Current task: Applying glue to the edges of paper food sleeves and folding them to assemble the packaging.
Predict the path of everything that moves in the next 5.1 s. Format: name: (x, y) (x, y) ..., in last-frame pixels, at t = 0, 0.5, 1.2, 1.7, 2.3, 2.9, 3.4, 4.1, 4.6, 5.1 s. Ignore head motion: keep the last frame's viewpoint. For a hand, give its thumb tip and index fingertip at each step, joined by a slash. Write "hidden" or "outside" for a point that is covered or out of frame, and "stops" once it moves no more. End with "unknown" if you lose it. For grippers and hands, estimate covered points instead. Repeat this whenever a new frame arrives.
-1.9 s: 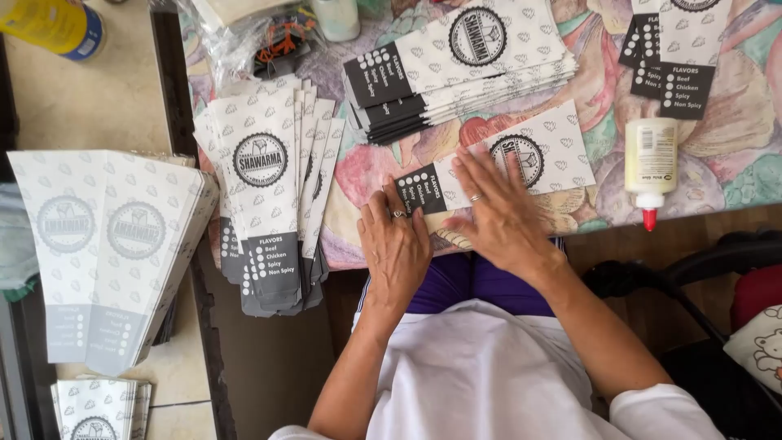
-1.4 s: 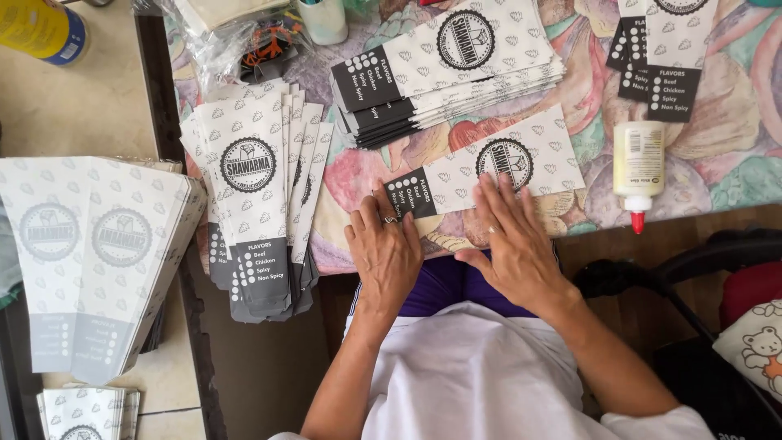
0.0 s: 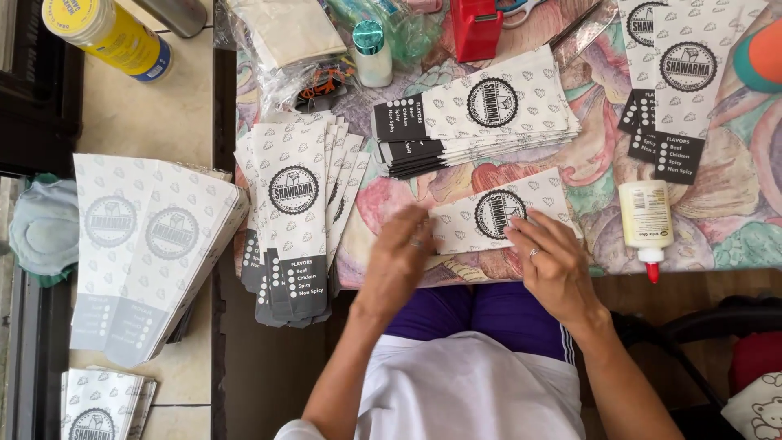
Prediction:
glue bottle with red tip: (646, 221) (644, 225) (697, 236) (648, 236) (545, 243) (452, 240) (624, 222) stops
left hand: (441, 237)/(436, 219) (467, 258)/(461, 236) (466, 234)/(452, 232) (459, 215)/(442, 217) (457, 209)/(441, 214) (451, 206)/(445, 207) (438, 252)/(438, 247) (417, 257)/(426, 248) stops
right hand: (515, 245)/(507, 232) (630, 242)/(660, 209) (690, 239)/(738, 217) (641, 239)/(674, 228) (544, 249)/(566, 238) (449, 252)/(464, 233) (633, 212)/(661, 192) (536, 232)/(532, 235) (537, 230)/(534, 232) (546, 229)/(537, 235)

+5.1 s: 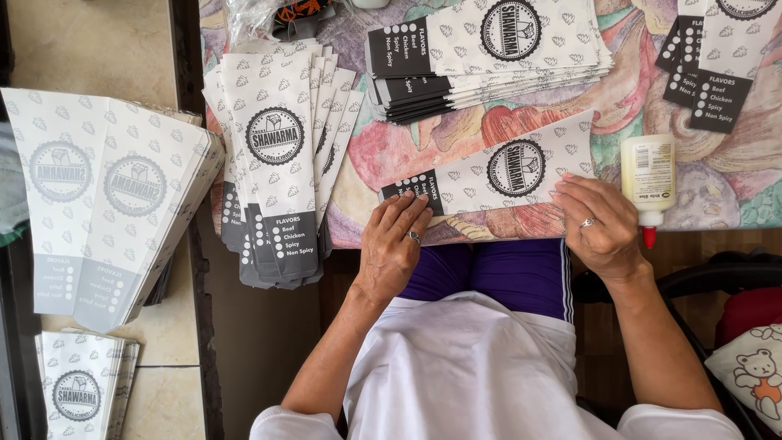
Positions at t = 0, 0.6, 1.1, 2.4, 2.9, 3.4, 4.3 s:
left hand: (419, 218)/(431, 210) (423, 216)/(431, 209) (429, 224)/(435, 211) (504, 180)/(506, 167) (413, 208)/(394, 179) (461, 214)/(453, 177) (483, 247)/(478, 196)
right hand: (567, 188)/(556, 196) (565, 187)/(559, 194) (567, 192)/(560, 199) (508, 215)/(547, 130) (511, 211)/(551, 123) (496, 225)/(531, 143) (532, 232)/(590, 172)

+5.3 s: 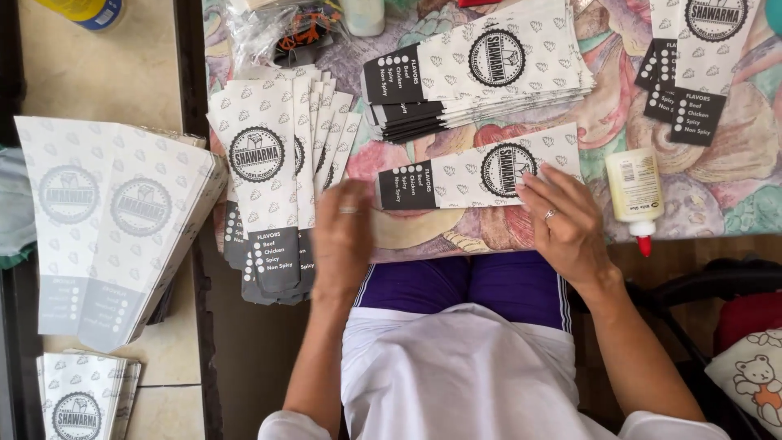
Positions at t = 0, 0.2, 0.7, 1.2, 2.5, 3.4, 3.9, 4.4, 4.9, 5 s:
glue bottle with red tip: (635, 192) (635, 192) (663, 194) (670, 196) (506, 199) (639, 173) stops
left hand: (358, 197)/(369, 186) (434, 210)/(437, 186) (450, 206)/(443, 187) (428, 178)/(434, 187) (432, 159)/(426, 166) (423, 199)/(425, 193) (409, 215)/(417, 207) (404, 220)/(417, 210) (408, 217)/(426, 205) (406, 219)/(425, 209)
right hand: (530, 198)/(521, 188) (587, 194)/(583, 177) (648, 201)/(669, 183) (657, 201)/(699, 187) (491, 208)/(522, 190) (647, 162)/(683, 134) (554, 192)/(541, 197) stops

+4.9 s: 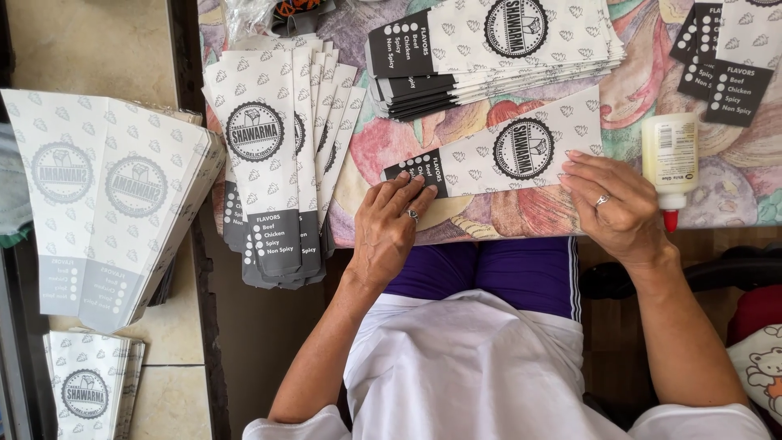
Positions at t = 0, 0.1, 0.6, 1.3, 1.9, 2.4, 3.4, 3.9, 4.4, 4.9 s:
shawarma paper sleeve: (499, 155) (499, 156) (498, 157) (499, 155) (498, 157) (496, 157) (499, 157) (480, 198) (268, 163) (272, 164)
shawarma paper sleeve: (490, 33) (490, 33) (490, 33) (490, 33) (490, 33) (490, 33) (490, 33) (490, 33) (500, 132) (506, 162)
left hand: (414, 199)/(433, 186) (411, 201)/(432, 191) (424, 206)/(451, 190) (438, 202)/(448, 198) (427, 190)/(432, 149) (436, 186)/(429, 151) (493, 237)/(480, 174) (432, 234)/(430, 229) (299, 174)/(289, 158) (464, 200)/(468, 185)
right hand: (568, 172)/(564, 178) (568, 171)/(563, 178) (541, 184)/(543, 172) (502, 188)/(531, 114) (504, 191)/(533, 111) (480, 202)/(514, 114) (543, 226)/(606, 172) (573, 74)/(572, 50) (543, 161)/(529, 155) (655, 161)/(667, 142)

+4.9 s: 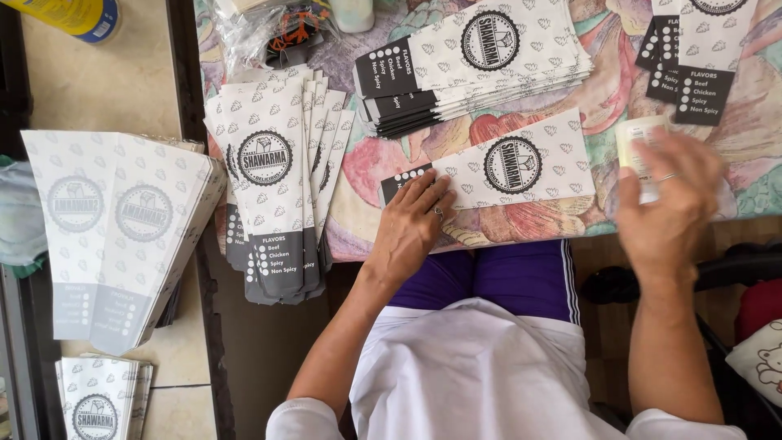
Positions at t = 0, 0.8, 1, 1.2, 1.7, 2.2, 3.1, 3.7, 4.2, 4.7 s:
glue bottle with red tip: (643, 156) (730, 187) (637, 189) (636, 188) (658, 186) (504, 200) (650, 172) stops
left hand: (452, 208)/(454, 194) (445, 186)/(444, 190) (447, 177)/(438, 184) (445, 175)/(434, 184) (446, 172)/(433, 180) (440, 168)/(434, 171) (442, 205)/(445, 200) (416, 217)/(430, 206) stops
right hand: (627, 162)/(636, 143) (733, 190)/outside (629, 194)/(666, 179) (627, 192)/(664, 179) (651, 188)/(689, 174) (494, 210)/(518, 192) (664, 165)/(696, 135) (551, 190)/(546, 194) stops

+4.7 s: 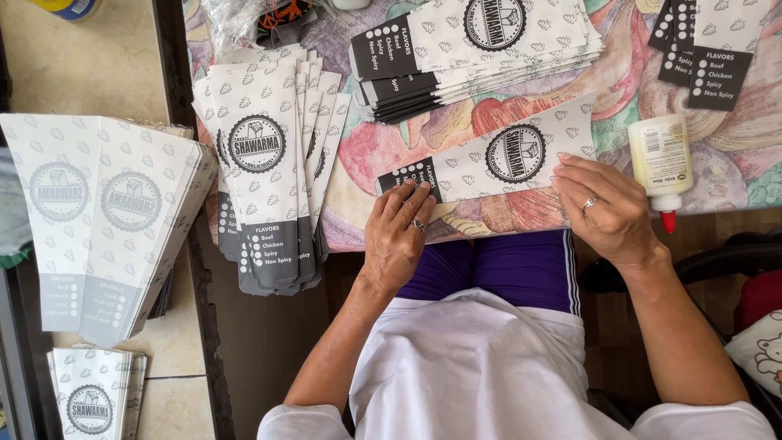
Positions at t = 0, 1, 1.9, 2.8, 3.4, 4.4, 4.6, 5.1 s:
glue bottle with red tip: (661, 163) (661, 163) (661, 163) (683, 158) (691, 158) stops
shawarma paper sleeve: (490, 160) (489, 160) (488, 162) (490, 160) (487, 159) (264, 162) stops
shawarma paper sleeve: (470, 28) (470, 28) (470, 28) (470, 28) (470, 28) (479, 154) (488, 155) (481, 160)
left hand: (419, 208)/(433, 197) (459, 197)/(451, 200) (450, 179)/(450, 172) (458, 197)/(444, 156) (483, 240)/(473, 177) (297, 220)/(277, 206) unknown
right hand: (558, 174)/(553, 176) (493, 187)/(512, 178) (500, 194)/(538, 101) (533, 148)/(584, 84) (538, 196)/(602, 146) (522, 171)/(511, 160) (528, 181)/(516, 165) (517, 192)/(516, 159)

